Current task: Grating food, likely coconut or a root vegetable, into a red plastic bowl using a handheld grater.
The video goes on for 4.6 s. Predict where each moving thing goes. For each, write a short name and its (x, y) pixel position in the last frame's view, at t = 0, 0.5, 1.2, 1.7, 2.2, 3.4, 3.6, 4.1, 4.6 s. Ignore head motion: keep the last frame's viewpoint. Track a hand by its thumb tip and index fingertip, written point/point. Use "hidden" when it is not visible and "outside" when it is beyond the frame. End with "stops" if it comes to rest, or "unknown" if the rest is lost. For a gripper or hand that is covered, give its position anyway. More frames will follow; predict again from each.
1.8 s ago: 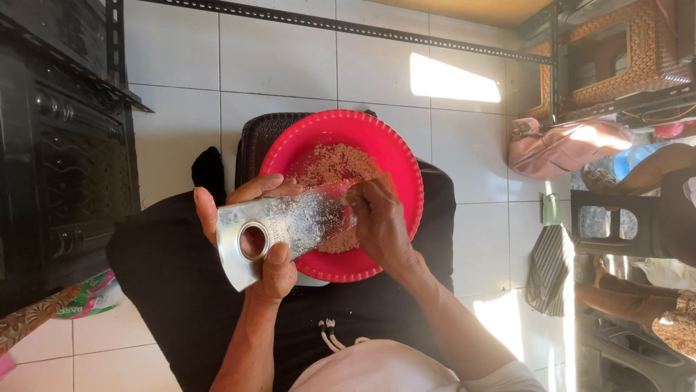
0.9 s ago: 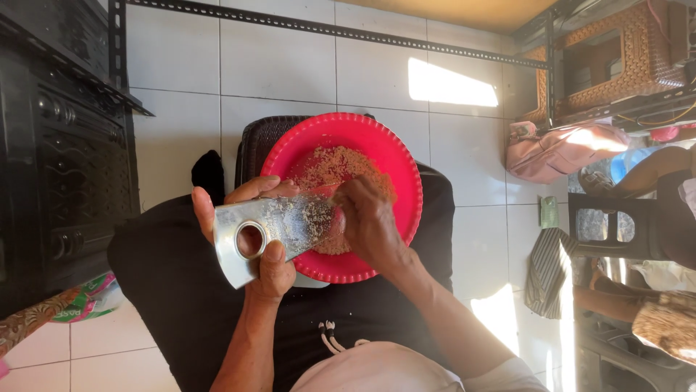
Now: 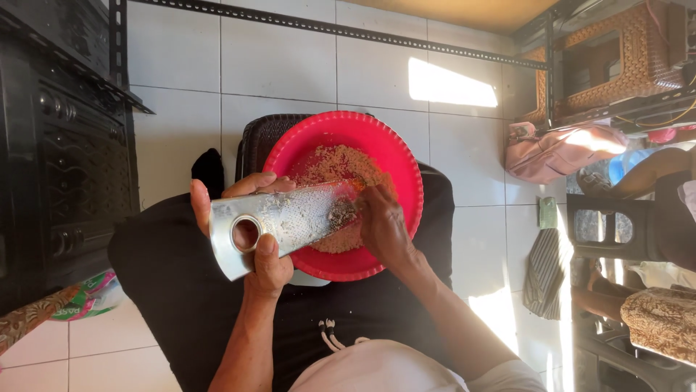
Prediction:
right hand: (366, 202)/(362, 202) (352, 197)/(345, 200) (359, 192)/(357, 193) (363, 198)/(359, 193) (345, 203)/(333, 202) (350, 186)/(348, 188) (331, 206)/(324, 198) (370, 200)/(366, 193) (373, 218)/(357, 205)

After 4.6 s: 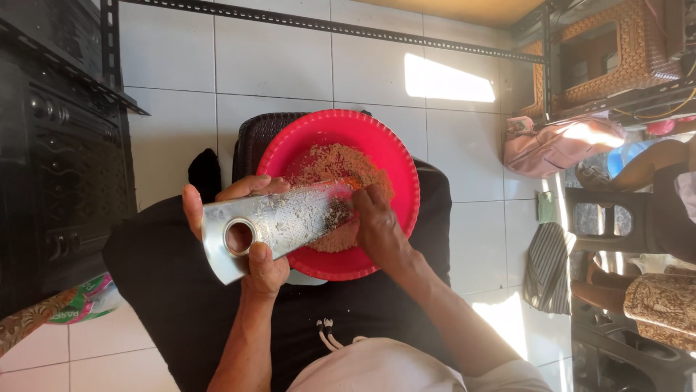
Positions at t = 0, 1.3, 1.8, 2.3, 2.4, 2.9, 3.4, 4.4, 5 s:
metal handheld grater: (274, 224) (279, 222) (280, 225) (286, 230) (288, 230) (354, 223) (412, 194) (418, 187) (421, 188)
left hand: (259, 248)/(186, 196) (263, 245)/(195, 190) (265, 249)/(197, 193) (279, 257)/(207, 197) (284, 254)/(214, 197) (322, 284)/(238, 178) (394, 151)/(394, 119) (399, 150)/(397, 122) (406, 153)/(405, 128)
right hand: (370, 216)/(354, 203) (355, 235)/(333, 216) (353, 229)/(335, 215) (354, 217)/(333, 204) (357, 202)/(351, 195) (367, 194)/(361, 182) (379, 176)/(375, 170) (372, 193)/(369, 178) (376, 193)/(371, 190)

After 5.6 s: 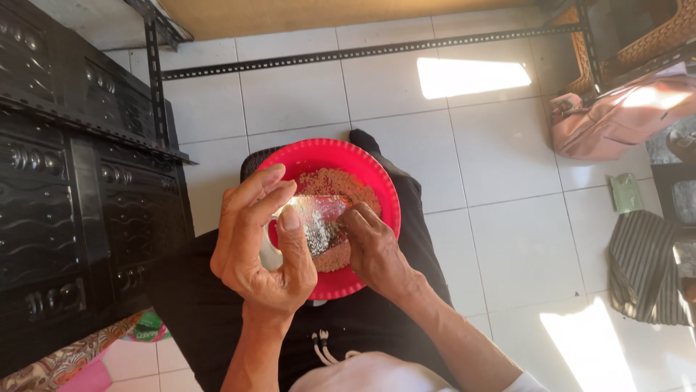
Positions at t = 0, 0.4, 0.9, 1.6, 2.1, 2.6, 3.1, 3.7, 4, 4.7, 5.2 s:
metal handheld grater: (310, 225) (309, 225) (311, 224) (298, 232) (260, 255) (206, 266) (216, 263) (224, 258) (224, 259) (221, 260) (216, 259)
white coconut chunk: hidden hidden hidden hidden hidden hidden (318, 201) (314, 200) (312, 200) (320, 205) (339, 189)
left hand: (290, 202)/(286, 185) (289, 200)/(288, 183) (292, 200)/(290, 185) (289, 213)/(275, 185) (235, 250)/(231, 233) (202, 282)/(193, 272) (216, 263)/(204, 256) (229, 254)/(219, 250) (224, 255)/(216, 248) (206, 269)/(186, 252) (172, 270)/(155, 250)
right hand: (353, 230)/(341, 222) (347, 230)/(341, 226) (347, 225)/(343, 222) (349, 221)/(348, 218) (344, 229)/(334, 223) (322, 235)/(305, 240) (339, 207)/(328, 197) (322, 232)/(317, 195) (306, 223)/(316, 174) (336, 203)/(324, 187) (341, 190)/(344, 177)

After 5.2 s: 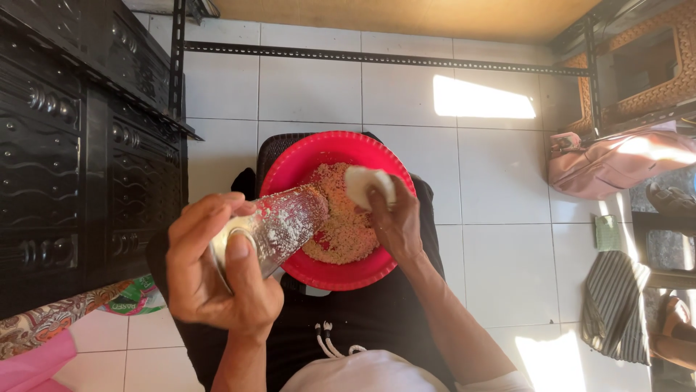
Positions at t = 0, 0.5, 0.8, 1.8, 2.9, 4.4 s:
metal handheld grater: (276, 229) (281, 225) (294, 215) (308, 208) (314, 219) (308, 218)
white coconut chunk: (369, 186) (348, 204) (344, 203) (324, 207) (335, 201) (343, 204)
left hand: (234, 232)/(220, 209) (247, 221)/(242, 201) (276, 199)/(273, 179) (289, 196)/(291, 172) (300, 214)/(298, 194) (284, 198)/(285, 185)
right hand: (373, 187)/(375, 175) (352, 207)/(347, 191) (343, 199)/(342, 192) (339, 212)/(330, 193) (346, 202)/(339, 192) (358, 204)/(347, 196)

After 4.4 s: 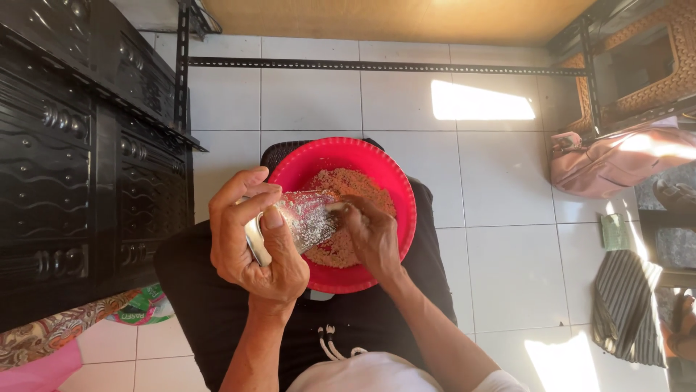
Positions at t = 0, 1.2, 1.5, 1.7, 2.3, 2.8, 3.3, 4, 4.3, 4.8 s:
white coconut chunk: (339, 208) (342, 204) (327, 217) (345, 206) (344, 209) (346, 212) (347, 214) (338, 217) (342, 224) (342, 223)
left hand: (273, 204)/(274, 191) (276, 214)/(277, 198) (283, 211)/(282, 196) (282, 211)/(280, 199) (282, 212)/(279, 198) (278, 212)/(278, 198) (284, 213)/(283, 199) (291, 212)/(287, 202) (293, 214)/(289, 202) (287, 212)/(284, 200)
right hand: (353, 208)/(343, 200) (354, 205)/(350, 196) (343, 218)/(331, 205) (359, 207)/(351, 200) (356, 209)/(351, 201) (357, 212)/(351, 207) (359, 213)/(352, 205) (350, 217)/(345, 209) stops

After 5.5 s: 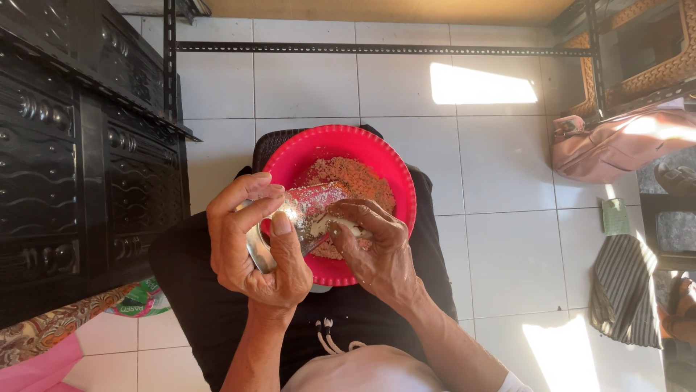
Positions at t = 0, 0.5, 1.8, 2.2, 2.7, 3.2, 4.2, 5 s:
white coconut chunk: (333, 224) (337, 221) (342, 217) (337, 223) (333, 224) (337, 220) (342, 218) (351, 207)
left hand: (283, 209)/(279, 196) (285, 209)/(281, 196) (283, 208)/(279, 197) (289, 209)/(282, 198) (289, 210)/(282, 199) (297, 209)/(289, 198) (306, 213)/(298, 199) (297, 211)/(290, 197)
right hand: (335, 228)/(331, 210) (338, 221)/(335, 206) (343, 217)/(344, 203) (337, 226)/(335, 206) (333, 230)/(332, 208) (336, 221)/(336, 202) (338, 220)/(339, 200) (345, 205)/(343, 196)

